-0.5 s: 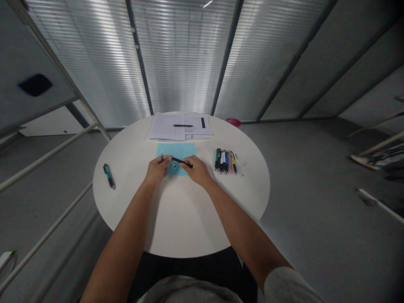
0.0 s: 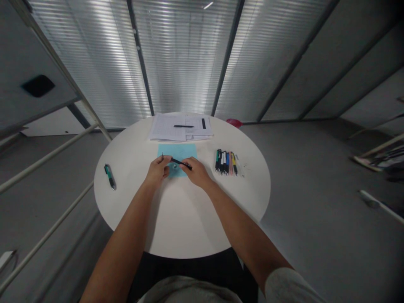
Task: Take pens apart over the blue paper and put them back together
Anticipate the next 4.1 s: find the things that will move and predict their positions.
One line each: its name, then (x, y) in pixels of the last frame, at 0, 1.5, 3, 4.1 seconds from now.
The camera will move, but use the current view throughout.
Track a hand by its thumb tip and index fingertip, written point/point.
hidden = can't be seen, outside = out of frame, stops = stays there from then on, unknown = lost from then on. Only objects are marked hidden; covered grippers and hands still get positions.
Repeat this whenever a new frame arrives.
black pen: (182, 163) (182, 164) (187, 154) (188, 159)
left hand: (172, 157)/(170, 159) (156, 149)/(162, 149) (168, 159)/(169, 154) (171, 162)/(172, 158)
right hand: (181, 165)/(180, 164) (180, 167)/(180, 166) (189, 157)/(186, 158) (187, 161)/(187, 164)

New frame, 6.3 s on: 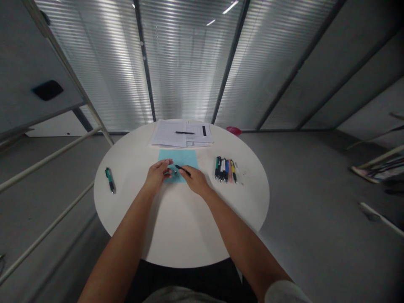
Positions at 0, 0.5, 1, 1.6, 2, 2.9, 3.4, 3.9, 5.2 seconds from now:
left hand: (170, 162)/(172, 162) (171, 162)/(172, 162) (174, 164)/(175, 165) (175, 164)/(174, 165) (176, 167)/(174, 166) (169, 169)/(171, 164) (171, 173)/(174, 169) (174, 174)/(174, 172) (175, 167)/(174, 166)
right hand: (181, 171)/(178, 171) (181, 171)/(178, 170) (181, 171)/(179, 171) (180, 172)/(179, 172) (180, 172)/(179, 172) (184, 168)/(183, 166) (187, 168)/(186, 165) (186, 171)/(185, 168) (184, 173)/(182, 170)

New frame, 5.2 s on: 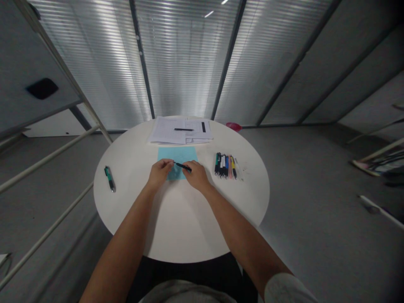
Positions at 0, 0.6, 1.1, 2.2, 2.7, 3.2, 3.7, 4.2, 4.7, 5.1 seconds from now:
black pen: (183, 166) (184, 166) (183, 167) (182, 167) (180, 166) (180, 165) (189, 158) (200, 165) (192, 166) (188, 168)
small silver pen tip: (174, 162) (174, 165) (174, 163) (172, 161) (170, 160) (167, 159) (174, 161) (187, 175) (178, 173) (177, 173)
left hand: (174, 164)/(174, 163) (175, 165)/(174, 167) (175, 164)/(174, 162) (172, 160)/(172, 160) (170, 159)/(170, 159) (168, 158)/(168, 158) (175, 163)/(173, 162) (169, 170)/(172, 168) stops
right hand: (184, 170)/(182, 167) (184, 168)/(180, 164) (182, 169)/(182, 166) (180, 169)/(181, 167) (181, 168)/(182, 170) (182, 167)/(184, 168) (206, 151)/(195, 156) (213, 151)/(209, 158) (199, 152)/(190, 162) (187, 160)/(184, 170)

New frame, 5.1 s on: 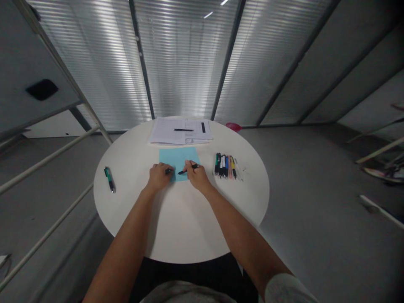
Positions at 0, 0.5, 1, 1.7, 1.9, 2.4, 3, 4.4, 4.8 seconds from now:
black pen: (189, 169) (196, 166) (202, 167) (209, 158) (211, 157) (211, 161) stops
green pen with black grip: (110, 179) (110, 179) (110, 179) (110, 179) (110, 179) (110, 179) (111, 178) (185, 160) (184, 159)
small silver pen tip: (178, 174) (186, 173) (190, 177) hidden hidden hidden hidden hidden hidden
left hand: (171, 172)/(173, 170) (171, 172)/(173, 170) (171, 172)/(173, 170) (170, 171)/(173, 170) (171, 172)/(173, 170) (170, 171)/(173, 170) (136, 168)/(126, 167) (172, 162)/(171, 164) (169, 160)/(168, 160)
right hand: (187, 161)/(184, 171) (194, 156)/(190, 168) (209, 148)/(203, 160) unknown

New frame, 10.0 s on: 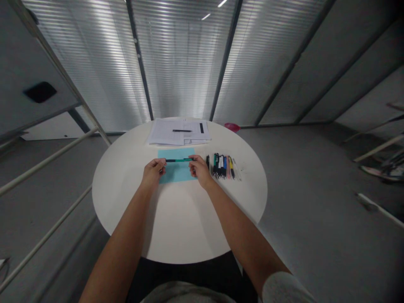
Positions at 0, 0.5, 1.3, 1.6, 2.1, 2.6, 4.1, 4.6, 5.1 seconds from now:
green pen with black grip: (180, 160) (180, 162) (184, 159) (190, 157) (197, 158) (197, 161) (189, 160) stops
thin dark ink refill: hidden hidden (167, 159) (169, 159) (167, 160) (170, 162) (176, 164) (175, 162) (179, 160)
right hand: (191, 159)/(190, 158) (191, 158)/(188, 160) (193, 157)/(194, 158) (201, 153)/(200, 156) (205, 151)/(203, 154) (200, 154)/(199, 155) (188, 166)/(186, 161) (185, 166)/(184, 167) (188, 163)/(186, 165)

